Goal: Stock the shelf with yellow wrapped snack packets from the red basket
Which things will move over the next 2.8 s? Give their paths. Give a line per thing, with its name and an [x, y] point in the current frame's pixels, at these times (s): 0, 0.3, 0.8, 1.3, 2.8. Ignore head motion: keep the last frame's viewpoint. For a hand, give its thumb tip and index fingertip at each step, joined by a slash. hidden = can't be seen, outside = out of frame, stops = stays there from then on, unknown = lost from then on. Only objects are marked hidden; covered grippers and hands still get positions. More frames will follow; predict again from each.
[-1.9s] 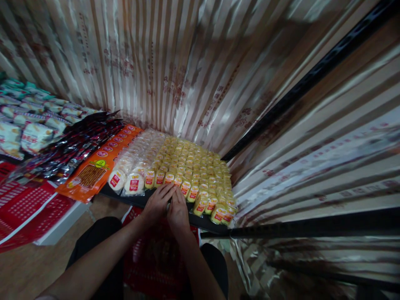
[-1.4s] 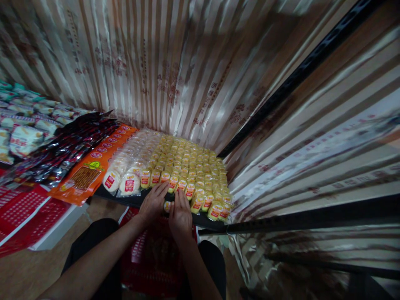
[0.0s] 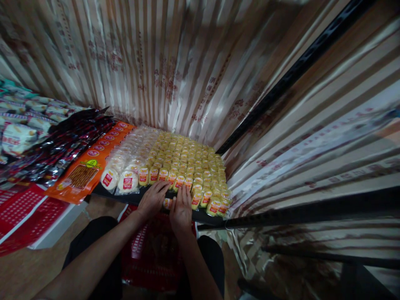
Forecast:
yellow wrapped snack packet: [168, 203] [168, 203] [167, 206] [168, 210] [188, 194]
left hand: [164, 194]/[172, 185] [163, 195]/[172, 187] [161, 213]/[166, 202] [157, 212]/[161, 200] [186, 196]/[185, 189]
right hand: [176, 199]/[180, 186] [179, 200]/[180, 186] [171, 207]/[171, 197] [170, 210]/[170, 205] [197, 214]/[195, 204]

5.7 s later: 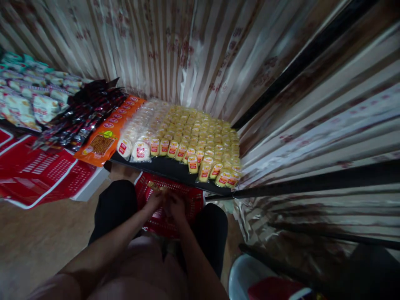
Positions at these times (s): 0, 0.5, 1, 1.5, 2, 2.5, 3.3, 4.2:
yellow wrapped snack packet: [162, 193] [164, 193] [176, 176] [179, 166] [187, 163] [190, 162] stops
right hand: [169, 198]/[166, 195] [170, 196]/[175, 190] [179, 182]/[179, 174] [192, 170]/[187, 159] [197, 170]/[192, 158] [198, 170]/[193, 158] [191, 189]/[189, 171] [206, 179]/[214, 175]

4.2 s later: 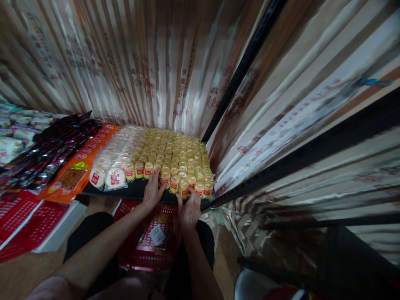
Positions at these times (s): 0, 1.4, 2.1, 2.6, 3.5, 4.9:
left hand: [166, 183]/[161, 168] [163, 181]/[159, 171] [178, 211]/[184, 207] [189, 212]/[196, 201] [181, 208]/[188, 198] unknown
right hand: [180, 194]/[188, 189] [182, 193]/[182, 189] [196, 203]/[199, 193] [196, 205]/[201, 192] [197, 204]/[202, 191] unknown

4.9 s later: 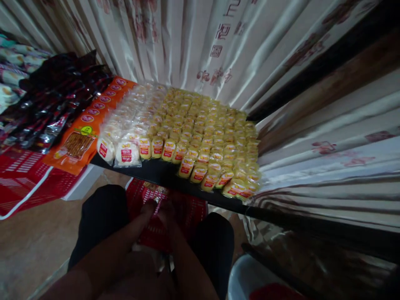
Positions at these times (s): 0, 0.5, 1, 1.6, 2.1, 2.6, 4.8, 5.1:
yellow wrapped snack packet: hidden hidden [163, 204] [155, 197] [171, 166] [177, 162] stops

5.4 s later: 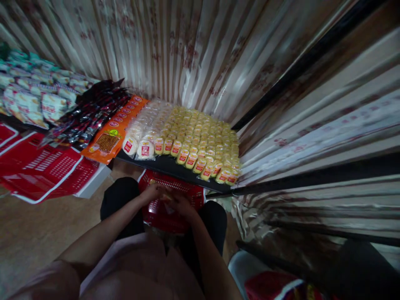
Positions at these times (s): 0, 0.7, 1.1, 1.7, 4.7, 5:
yellow wrapped snack packet: [166, 197] [162, 181] [163, 163] [175, 152] stops
left hand: [164, 191]/[167, 192] [157, 184]/[157, 176] [159, 162]/[160, 155] [170, 152]/[172, 145] [167, 187]/[165, 190] [163, 188]/[160, 185]
right hand: [168, 201]/[166, 198] [165, 187]/[165, 184] [170, 173]/[170, 166] [179, 169]/[179, 159] [165, 198]/[164, 197] [161, 195]/[161, 191]

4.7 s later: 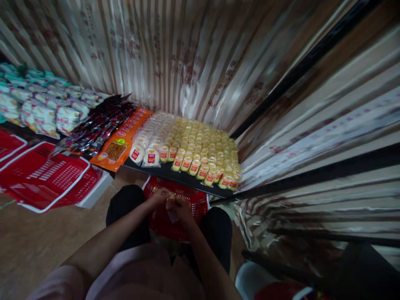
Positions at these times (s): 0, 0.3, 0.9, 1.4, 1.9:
yellow wrapped snack packet: [170, 201] [167, 199] [165, 185] [167, 173] [170, 157]
left hand: [172, 193]/[170, 196] [170, 194]/[166, 191] [162, 189]/[159, 184] [165, 177]/[165, 169] [169, 159]/[166, 156]
right hand: [171, 205]/[170, 203] [168, 201]/[167, 197] [171, 188]/[173, 183] [170, 176]/[169, 171] [178, 173]/[173, 163]

